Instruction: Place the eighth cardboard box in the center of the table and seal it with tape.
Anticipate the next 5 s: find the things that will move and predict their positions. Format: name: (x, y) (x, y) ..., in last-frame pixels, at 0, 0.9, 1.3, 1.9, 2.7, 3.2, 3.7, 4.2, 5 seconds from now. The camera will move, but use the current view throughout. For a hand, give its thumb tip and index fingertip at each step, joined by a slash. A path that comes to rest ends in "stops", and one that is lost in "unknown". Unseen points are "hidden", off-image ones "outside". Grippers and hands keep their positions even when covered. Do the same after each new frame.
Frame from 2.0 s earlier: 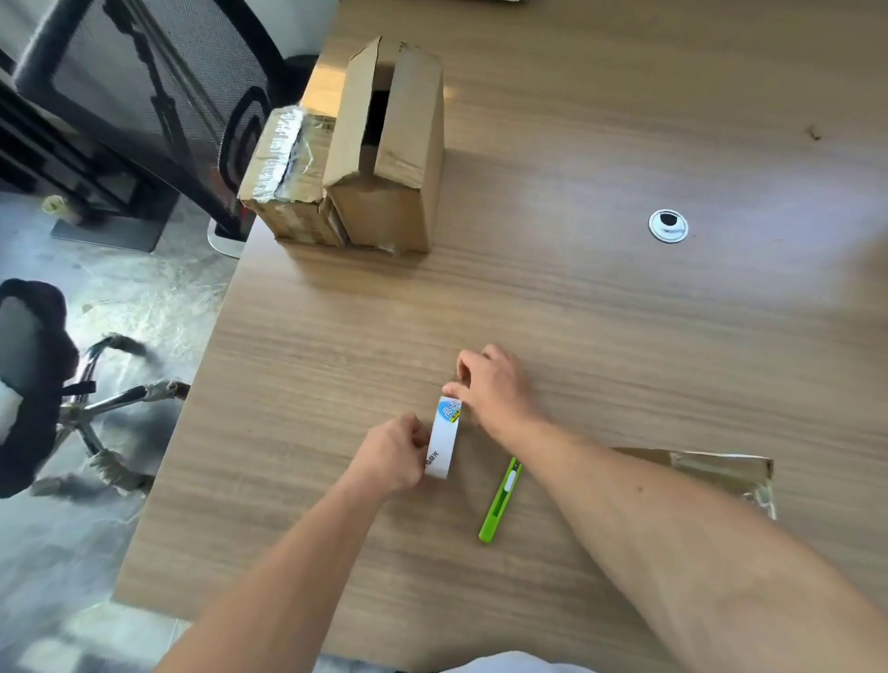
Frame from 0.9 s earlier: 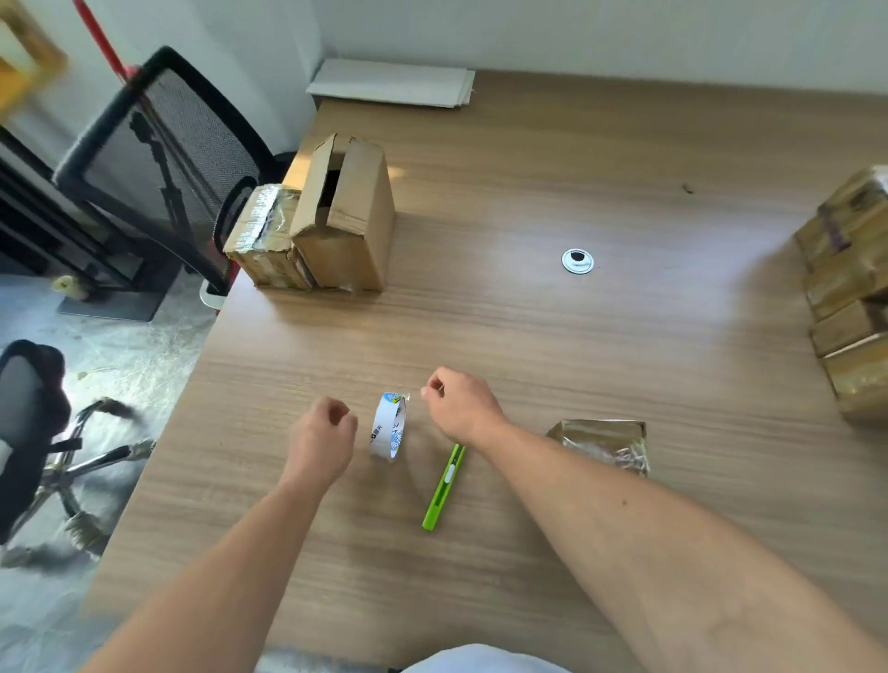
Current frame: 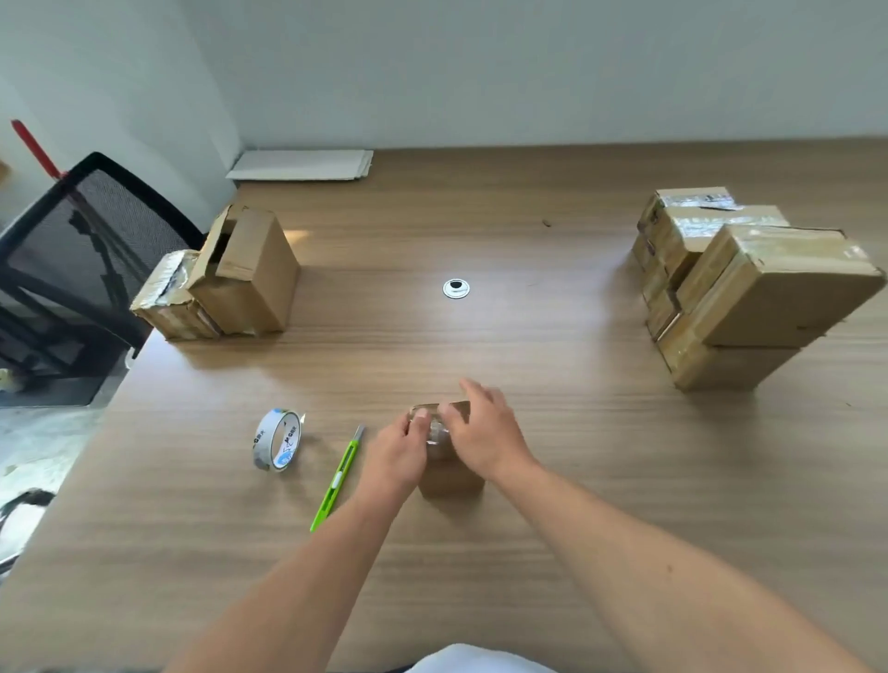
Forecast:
small taped cardboard box: (445, 450) (437, 417) stops
left hand: (420, 410)/(427, 433) (429, 398)/(429, 415) (415, 393)/(423, 420) (425, 387)/(425, 419) (417, 370)/(420, 422) (414, 381)/(413, 423) (397, 384)/(419, 401) (405, 406)/(427, 403) (415, 420)/(426, 409)
right hand: (445, 405)/(462, 380) (435, 401)/(454, 403) (443, 394)/(448, 394) (437, 385)/(453, 395) (429, 389)/(455, 392) (453, 387)/(454, 404) (465, 371)/(449, 393) (468, 398)/(461, 391) (462, 403)/(452, 392)

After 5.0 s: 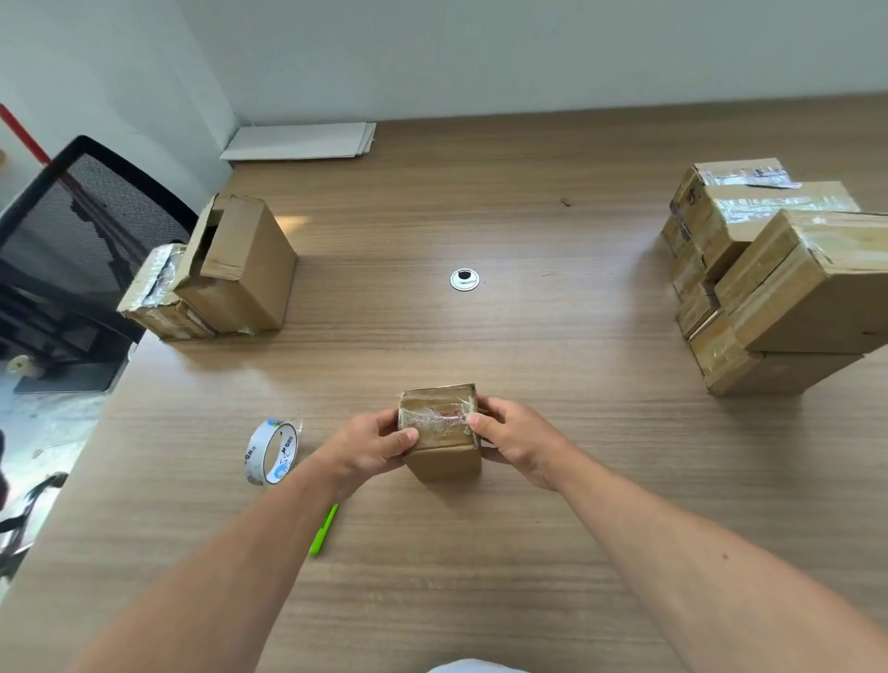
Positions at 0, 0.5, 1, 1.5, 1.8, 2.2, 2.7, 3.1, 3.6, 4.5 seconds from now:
small taped cardboard box: (440, 432) (441, 431) (441, 432) (437, 426) (461, 427) (457, 445) (451, 439) stops
left hand: (416, 437)/(428, 423) (442, 427)/(428, 420) (446, 424)/(428, 414) (410, 416)/(422, 412) (419, 421)/(434, 412) (411, 414)/(429, 429) (430, 427)/(415, 442) (413, 430)/(407, 457) (414, 396)/(416, 443) (402, 411)/(410, 451)
right hand: (467, 417)/(456, 404) (443, 408)/(472, 411) (443, 397)/(465, 405) (486, 383)/(480, 401) (501, 400)/(484, 414) (465, 418)/(486, 421) (458, 428)/(483, 430) (482, 423)/(488, 451) (434, 430)/(508, 403) (491, 404)/(489, 433)

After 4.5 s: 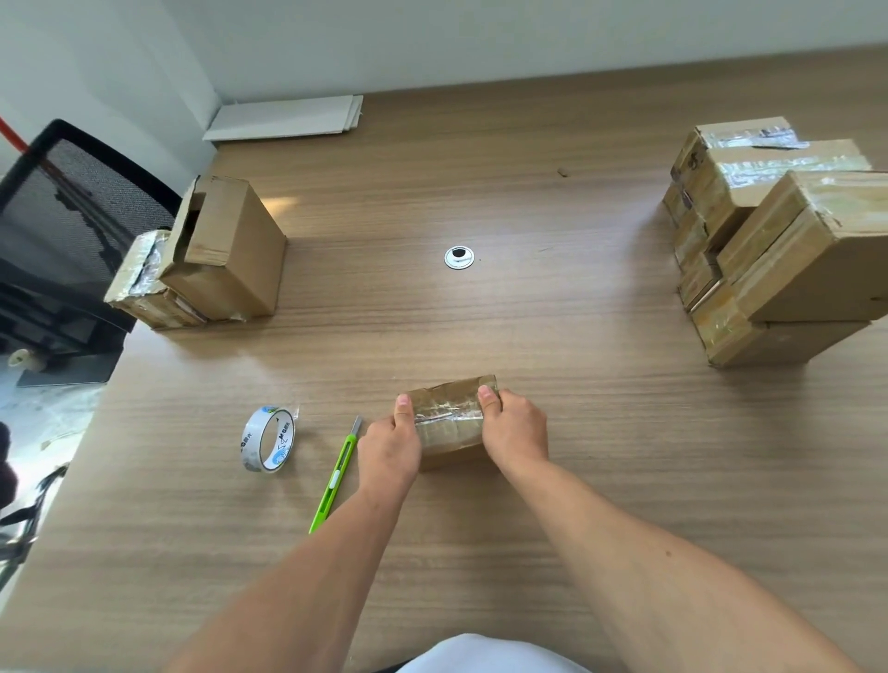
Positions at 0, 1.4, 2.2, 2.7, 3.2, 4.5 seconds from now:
left hand: (397, 394)/(408, 433) (401, 392)/(419, 425) (401, 400)/(420, 432) (437, 417)/(433, 418) (411, 420)/(422, 413) (430, 402)/(439, 418)
right hand: (487, 384)/(486, 414) (441, 402)/(491, 411) (499, 392)/(504, 436) (467, 410)/(482, 417) (505, 386)/(499, 386) (458, 392)/(463, 404)

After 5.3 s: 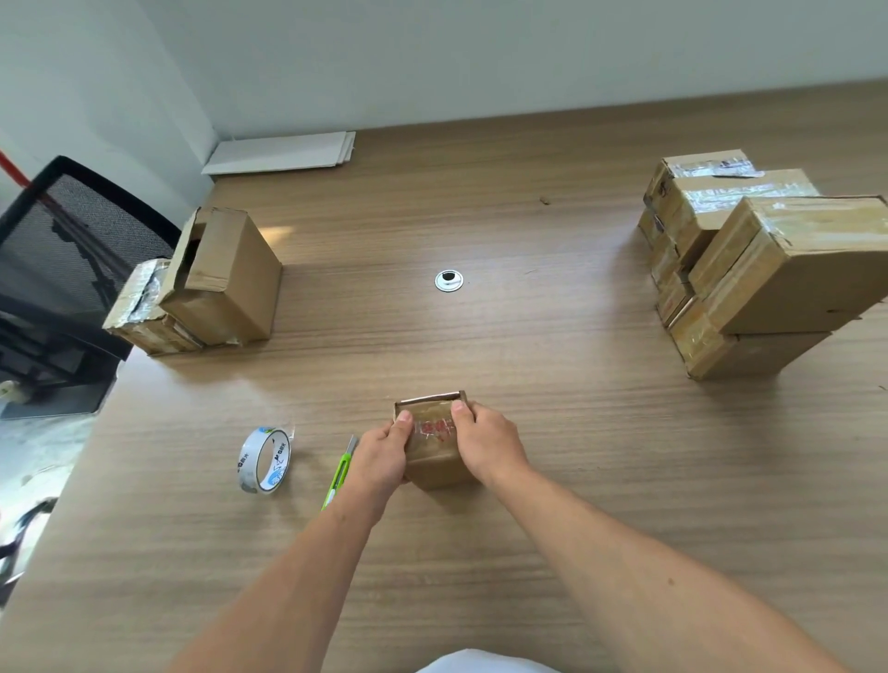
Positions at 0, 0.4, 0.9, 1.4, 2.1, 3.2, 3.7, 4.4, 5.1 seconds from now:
left hand: (408, 409)/(428, 437) (410, 431)/(427, 432) (416, 425)/(432, 444) (410, 413)/(423, 438) (424, 405)/(413, 448) (391, 425)/(415, 434) (423, 428)/(424, 437) (420, 428)/(401, 472) (437, 425)/(433, 446)
right hand: (460, 399)/(454, 414) (454, 414)/(448, 431) (451, 404)/(457, 421) (465, 398)/(454, 410) (447, 407)/(450, 417) (480, 415)/(470, 425) (451, 421)/(487, 411) (481, 421)/(491, 449) (454, 428)/(477, 424)

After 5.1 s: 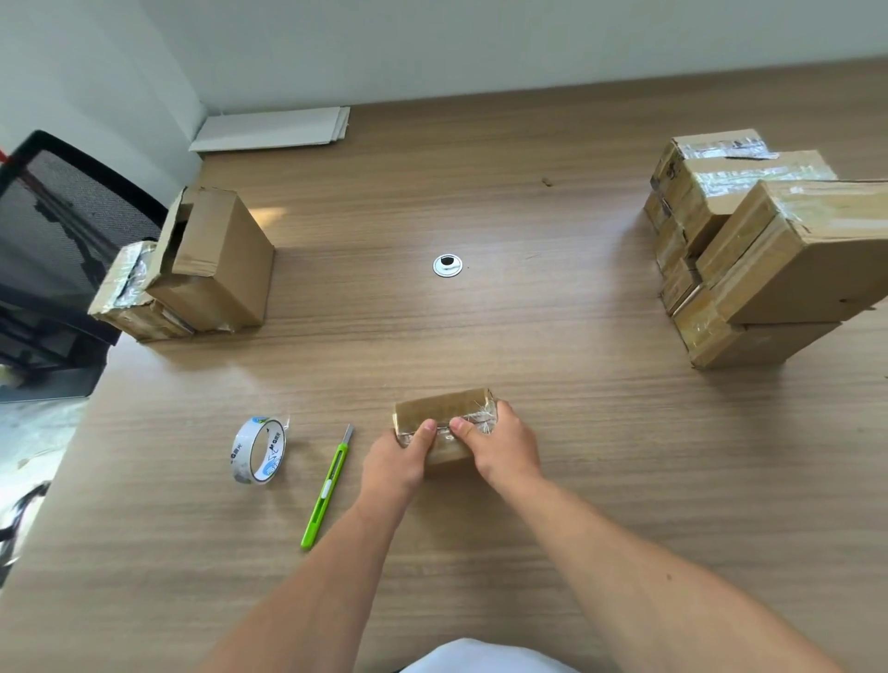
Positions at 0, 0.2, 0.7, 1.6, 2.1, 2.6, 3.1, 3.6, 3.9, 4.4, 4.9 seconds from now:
small taped cardboard box: (444, 429) (445, 430) (448, 435) (433, 458) (447, 476) (465, 533) (554, 495) (675, 437) (711, 426) (748, 404) (743, 388)
left hand: (435, 418)/(431, 438) (435, 419)/(412, 457) (422, 417)/(410, 463) (382, 457)/(399, 458) (383, 495)/(405, 479) (395, 559)/(415, 538) (496, 512)/(513, 495) (635, 447)/(644, 432) (677, 433)/(688, 419) (709, 396)/(716, 383) (705, 377)/(710, 367)
right hand: (453, 420)/(476, 415) (452, 421)/(475, 420) (462, 416)/(497, 429) (490, 420)/(493, 472) (506, 462)/(483, 470) (532, 527)/(507, 518) (626, 484)/(609, 496) (754, 427)/(733, 426) (801, 406)/(764, 406) (846, 396)/(815, 391) (835, 380)/(808, 376)

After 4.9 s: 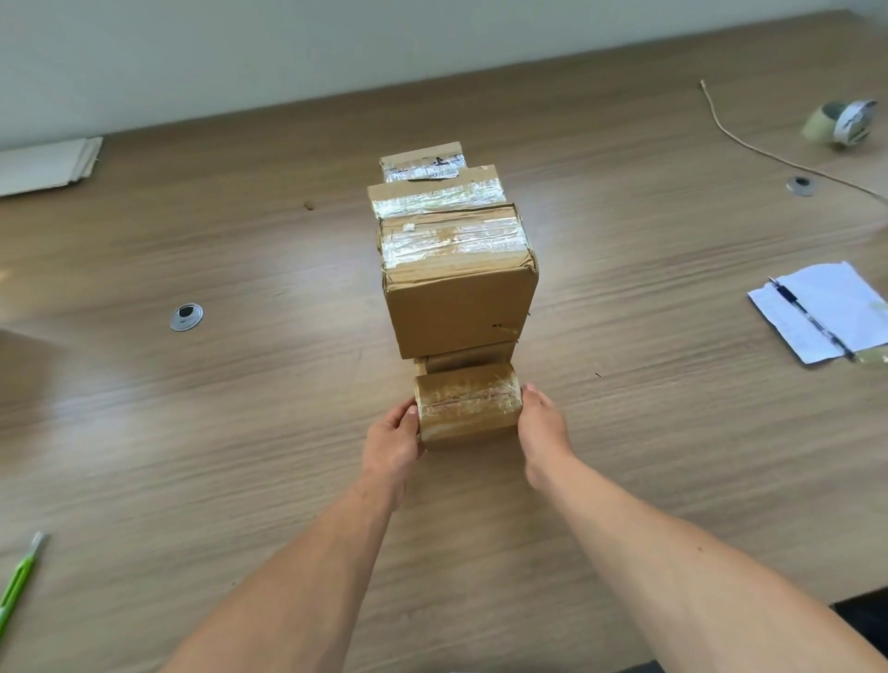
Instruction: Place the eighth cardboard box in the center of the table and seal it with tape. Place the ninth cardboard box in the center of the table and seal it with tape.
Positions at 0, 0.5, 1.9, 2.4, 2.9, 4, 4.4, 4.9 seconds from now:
left hand: (412, 410)/(425, 395) (403, 415)/(409, 402) outside outside outside outside outside outside
right hand: (533, 390)/(526, 384) (541, 399)/(520, 401) (106, 652)/outside (39, 578)/(30, 606) outside outside outside outside

